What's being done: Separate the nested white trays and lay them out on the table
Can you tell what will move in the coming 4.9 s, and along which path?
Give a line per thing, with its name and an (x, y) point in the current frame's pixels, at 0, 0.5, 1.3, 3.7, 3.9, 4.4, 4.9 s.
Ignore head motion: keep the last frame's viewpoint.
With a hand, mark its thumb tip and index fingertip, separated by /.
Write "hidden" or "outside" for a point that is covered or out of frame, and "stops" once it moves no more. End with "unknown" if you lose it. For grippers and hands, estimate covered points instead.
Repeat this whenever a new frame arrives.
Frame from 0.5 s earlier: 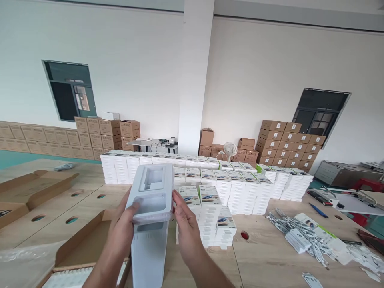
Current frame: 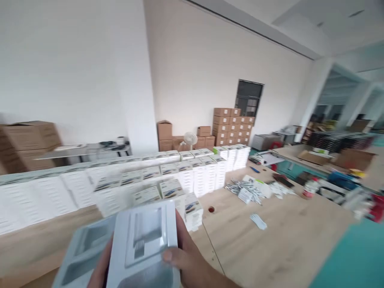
short stack of nested white trays: (145, 246) outside (255, 283) (262, 273) (264, 277) (278, 283) (300, 239)
white plastic tray: hidden hidden (266, 264) (293, 243) stops
white plastic tray: hidden hidden hidden (269, 257) (264, 249) stops
white plastic tray: hidden hidden hidden hidden hidden (310, 229) (296, 222)
right hand: (168, 258)/(171, 209) outside/(216, 262) (265, 244)/(268, 255) (274, 253)/(276, 257) (273, 285)/outside (313, 216)/(312, 223) (302, 225)/(301, 227)

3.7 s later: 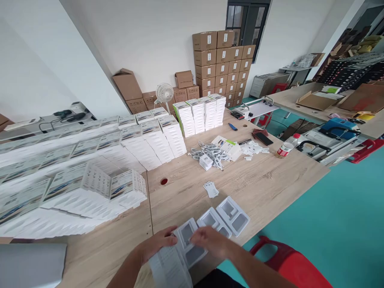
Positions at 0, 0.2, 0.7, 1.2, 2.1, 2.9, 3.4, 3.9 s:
short stack of nested white trays: (169, 268) (168, 274) (182, 277) (227, 225) (241, 205) (244, 208) (239, 214) (233, 212)
white plastic tray: hidden hidden (253, 202) (242, 195) hidden (244, 199) stops
left hand: (177, 238)/(182, 226) (177, 249)/(185, 231) (188, 257)/(192, 237) (233, 207)/(226, 199) (244, 187)/(230, 183) (239, 183)/(230, 187) (235, 186)/(226, 191) (216, 199)/(208, 198)
right hand: (196, 240)/(198, 241) (175, 281)/(179, 283) (257, 193)/(255, 199) (245, 198)/(244, 200) (260, 171)/(260, 180) (251, 197)/(242, 191) (244, 218)/(233, 210) (235, 198)/(228, 200)

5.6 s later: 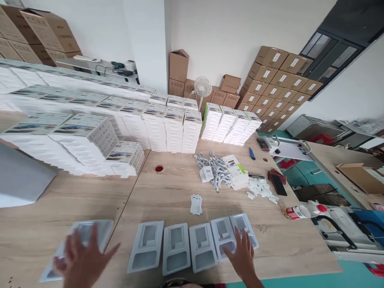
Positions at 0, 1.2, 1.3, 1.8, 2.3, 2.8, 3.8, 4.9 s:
short stack of nested white trays: (81, 246) (81, 246) (81, 246) (98, 254) outside outside outside outside
white plastic tray: (224, 237) (222, 209) stops
left hand: (120, 237)/(98, 225) (113, 219)/(89, 211) (97, 230)/(65, 229) (100, 244)/(84, 233) (118, 245)/(127, 228) (114, 256)/(118, 244) (132, 248)/(143, 229) (141, 245)/(150, 230)
right hand: (227, 245)/(235, 228) (215, 220)/(220, 209) (204, 231)/(204, 219) (122, 255)/(126, 241) (120, 279)/(122, 281) unknown

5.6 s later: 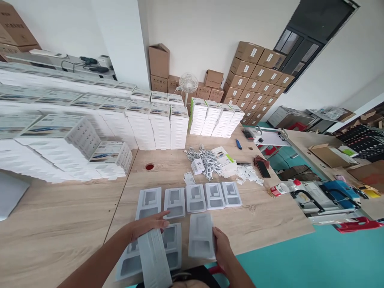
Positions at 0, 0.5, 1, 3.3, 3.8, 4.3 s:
short stack of nested white trays: (154, 258) (164, 253) (167, 250) (232, 228) (234, 233) (237, 239)
white plastic tray: (201, 235) (198, 227) stops
white plastic tray: hidden hidden hidden (240, 227) (253, 221) (253, 219)
left hand: (168, 221)/(170, 211) (175, 214)/(174, 210) (175, 215)/(170, 214) (238, 203)/(230, 200) unknown
right hand: (211, 224)/(209, 231) (174, 247)/(175, 249) (173, 244)/(178, 245) (252, 218)/(248, 227) (264, 211)/(262, 215) (246, 233)/(243, 245)

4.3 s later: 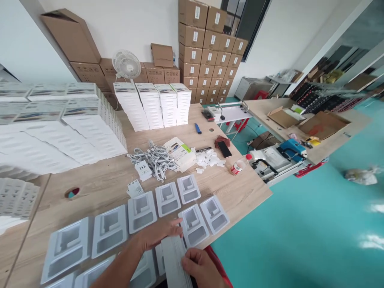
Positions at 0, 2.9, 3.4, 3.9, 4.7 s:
short stack of nested white trays: (176, 262) (212, 210) (212, 209) (213, 208) (205, 215)
right hand: (183, 254)/(188, 262) (231, 189)/(228, 198) unknown

